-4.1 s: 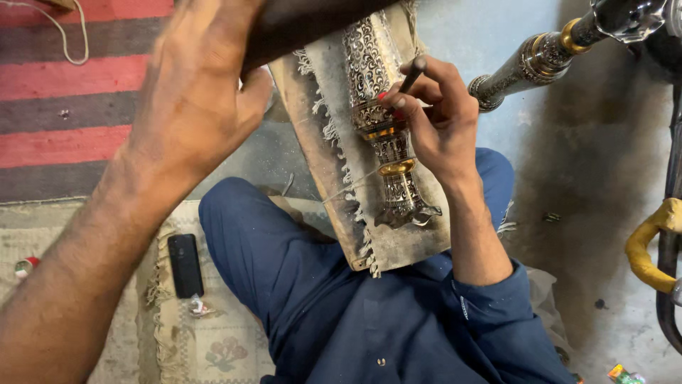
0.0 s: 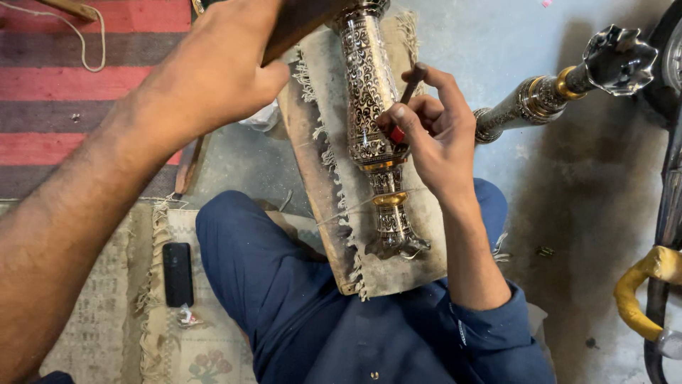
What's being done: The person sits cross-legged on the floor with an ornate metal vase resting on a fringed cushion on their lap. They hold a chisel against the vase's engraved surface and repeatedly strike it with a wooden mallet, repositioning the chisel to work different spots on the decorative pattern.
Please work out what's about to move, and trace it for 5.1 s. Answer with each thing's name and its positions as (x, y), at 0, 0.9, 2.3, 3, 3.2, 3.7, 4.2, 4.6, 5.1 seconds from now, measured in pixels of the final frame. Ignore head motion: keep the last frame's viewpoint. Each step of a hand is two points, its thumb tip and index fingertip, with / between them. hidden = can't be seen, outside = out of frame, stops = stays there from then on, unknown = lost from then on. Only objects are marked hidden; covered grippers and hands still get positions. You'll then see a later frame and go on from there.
dark wooden mallet stick: (279, 34) (262, 189) (286, 111) (279, 100) (280, 102) (253, 85) (278, 104) (263, 131) (271, 167)
small metal chisel: (406, 98) (386, 108) (380, 108) (384, 110) (384, 111) (383, 109) (374, 105) (410, 72) (403, 107)
left hand: (274, 61)/outside (278, 221)/(264, 195) (260, 141)/(274, 78) (257, 122)/(265, 63) (258, 131)/(269, 65) (254, 138)/(276, 70) (261, 142)/(268, 73) (255, 170)/(255, 112) (313, 185)/(295, 158)
right hand: (396, 108)/(407, 74) (391, 123)/(374, 89) (388, 127)/(373, 91) (394, 125)/(373, 98) (396, 123)/(374, 92) (394, 120)/(371, 96) (382, 122)/(360, 91) (404, 94)/(398, 59) (399, 123)/(400, 94)

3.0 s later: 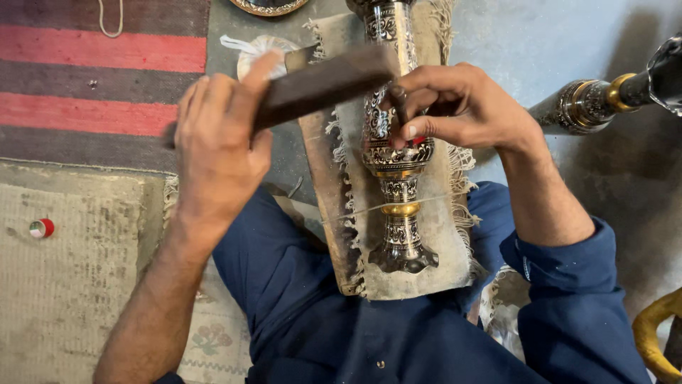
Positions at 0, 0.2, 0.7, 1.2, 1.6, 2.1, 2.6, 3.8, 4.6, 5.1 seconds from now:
dark wooden mallet stick: (286, 98) (286, 99) (258, 78) (284, 100) (269, 127) (273, 168) (283, 125) (310, 106) (301, 103) (298, 95)
small metal chisel: (402, 115) (402, 116) (401, 114) (392, 109) (436, 76) (424, 114) (419, 124) (414, 129) (412, 128) (417, 112)
left hand: (262, 118)/(271, 57) (263, 128)/(275, 60) (259, 134)/(284, 64) (266, 137)/(276, 67) (259, 165)/(261, 105) (318, 187)/(301, 159) (277, 159)/(273, 95) (262, 111)/(313, 61) (265, 111)/(309, 50) (265, 111)/(306, 42)
right hand: (412, 132)/(391, 100) (414, 131)/(392, 94) (413, 127)/(390, 97) (399, 128)/(377, 92) (426, 100)/(424, 58) (417, 131)/(422, 99) (413, 135)/(422, 105) (406, 142)/(411, 109) (411, 140)/(408, 111) (411, 127)/(411, 90)

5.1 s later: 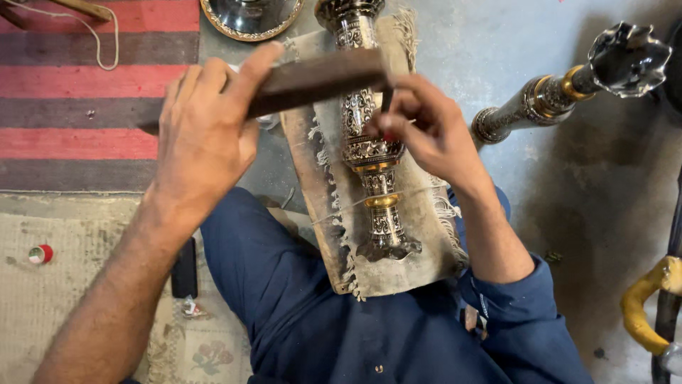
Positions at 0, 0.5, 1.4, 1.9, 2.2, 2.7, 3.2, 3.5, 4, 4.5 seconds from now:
dark wooden mallet stick: (272, 92) (267, 65) (248, 58) (265, 178) (284, 233) stops
small metal chisel: (385, 107) (379, 104) (375, 106) (429, 122) (449, 97) (472, 114) (496, 212) (488, 187) (433, 144) (378, 131)
ornate engraved metal vase: (369, 126) (369, 126) (369, 126) (369, 126) (369, 126) (369, 126) (369, 127) (366, 124) (366, 128) (355, 128)
left hand: (247, 114)/(276, 47) (257, 115)/(255, 24) (251, 108)/(269, 25) (271, 206)/(263, 176) (291, 250)/(289, 214) (413, 273)/(423, 244) (407, 255)/(414, 256) (417, 254)/(417, 245) (419, 252)/(420, 244) (290, 255)/(283, 222)
right hand: (381, 121)/(378, 88) (379, 120)/(373, 88) (374, 123)/(374, 85) (408, 128)/(417, 117) (420, 84)/(430, 73) (452, 106)/(457, 98) (479, 202)/(485, 187) (482, 184)/(492, 163) (420, 147)/(438, 123) (374, 137)/(382, 105)

